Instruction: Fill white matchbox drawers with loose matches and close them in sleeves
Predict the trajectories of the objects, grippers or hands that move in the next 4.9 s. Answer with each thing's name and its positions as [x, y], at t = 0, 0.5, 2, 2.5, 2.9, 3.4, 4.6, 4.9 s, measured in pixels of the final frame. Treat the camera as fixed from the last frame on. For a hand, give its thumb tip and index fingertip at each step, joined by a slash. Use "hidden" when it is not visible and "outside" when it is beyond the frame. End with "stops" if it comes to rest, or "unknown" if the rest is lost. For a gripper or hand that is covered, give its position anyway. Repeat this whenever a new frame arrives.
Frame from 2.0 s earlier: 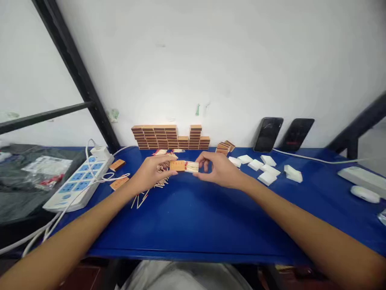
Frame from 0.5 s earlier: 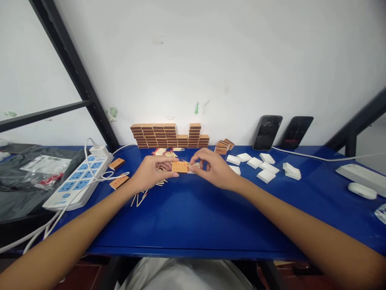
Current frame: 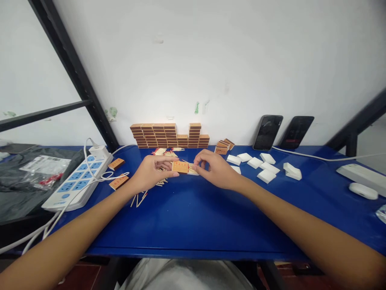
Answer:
left hand: [180, 176]/[179, 161] [181, 176]/[180, 160] [182, 178]/[182, 163] [180, 173]/[178, 158] [180, 172]/[178, 158] [181, 175]/[180, 160] [185, 178]/[181, 160] [187, 179]/[183, 161]
right hand: [195, 166]/[197, 169] [190, 164]/[193, 159] [189, 166]/[191, 169] [193, 166]/[197, 164] [195, 167]/[196, 169] [197, 167]/[196, 170] [194, 156]/[184, 158] [189, 164]/[187, 149]

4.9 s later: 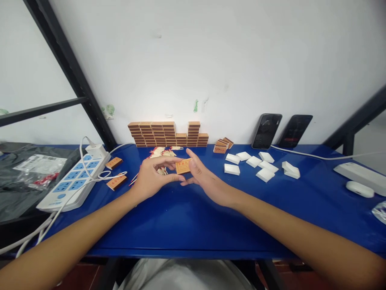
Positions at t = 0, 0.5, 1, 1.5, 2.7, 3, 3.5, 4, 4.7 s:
orange matchbox sleeve: [183, 166] [180, 151] [178, 133] stops
orange matchbox sleeve: [116, 181] [116, 181] [116, 181] [112, 185] [134, 169] [131, 164] [130, 158] stops
orange matchbox sleeve: [113, 163] [113, 163] hidden hidden [117, 162] hidden hidden hidden [134, 153]
left hand: [186, 179]/[182, 160] [173, 161]/[167, 147] [148, 150]/[144, 148] [126, 181]/[121, 171] [122, 156]/[122, 156] [140, 172]/[135, 167] [133, 153]/[125, 153] [125, 159]/[123, 154] [142, 160]/[138, 153]
right hand: [188, 163]/[186, 148] [180, 158]/[180, 150] [184, 133]/[182, 136] [192, 156]/[195, 159] [212, 152]/[215, 157] [212, 152]/[215, 157] [214, 151]/[216, 156] [215, 151]/[216, 156] [232, 140]/[233, 144]

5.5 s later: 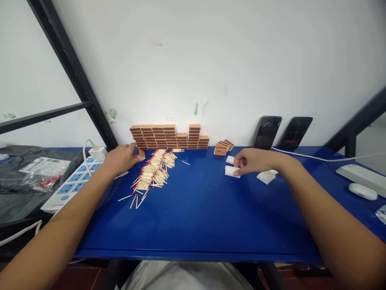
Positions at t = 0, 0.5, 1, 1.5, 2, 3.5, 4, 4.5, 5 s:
white matchbox drawer: [232, 172] [219, 209] [182, 180] [183, 187] [184, 185] [186, 185] [187, 186] [186, 184] [188, 187]
small bunch of matches: [177, 151] [177, 151] [177, 151] [175, 151] [191, 164] [191, 168] stops
left hand: [143, 157]/[137, 147] [181, 185]/[181, 176] [183, 187]/[179, 177] [182, 193]/[180, 185] [183, 191]/[182, 183] [185, 194]/[181, 185] stops
right hand: [233, 174]/[238, 171] [214, 196]/[215, 188] [186, 178]/[186, 175] [176, 152]/[177, 152] [193, 164]/[196, 165] [190, 183]/[189, 186] [190, 185]/[194, 189] [197, 168]/[197, 171] [196, 177]/[199, 177]

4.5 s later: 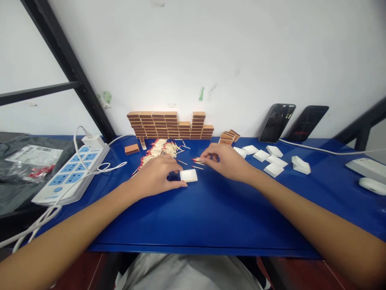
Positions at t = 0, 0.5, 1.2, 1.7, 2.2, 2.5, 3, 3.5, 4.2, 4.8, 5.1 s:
right hand: [201, 159]/[201, 162] [200, 168]/[202, 168] [193, 178]/[195, 181] [199, 165]/[201, 168] [206, 163]/[207, 165] [198, 171]/[199, 172] [208, 157]/[209, 158] [207, 162]/[209, 165] [205, 164]/[208, 166] [194, 168]/[195, 169] [209, 161]/[210, 161]

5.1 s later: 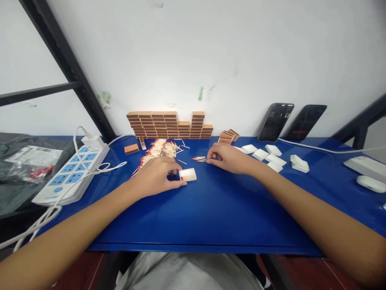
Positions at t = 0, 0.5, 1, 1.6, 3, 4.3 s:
right hand: [209, 161]/[210, 161] [206, 161]/[207, 164] [194, 165]/[196, 166] [204, 159]/[204, 161] [205, 157]/[206, 157] [183, 160]/[186, 161]

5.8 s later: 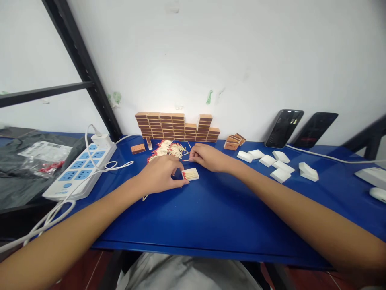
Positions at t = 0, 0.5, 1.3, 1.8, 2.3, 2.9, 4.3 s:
red-tipped match: hidden hidden [184, 143] [189, 144] [201, 150] [190, 160] hidden
right hand: [191, 158]/[193, 160] [190, 147]/[190, 149] [190, 148]/[194, 152] [192, 146]/[197, 151] [207, 154]/[212, 154] [200, 168]/[203, 171] [190, 139]/[187, 140]

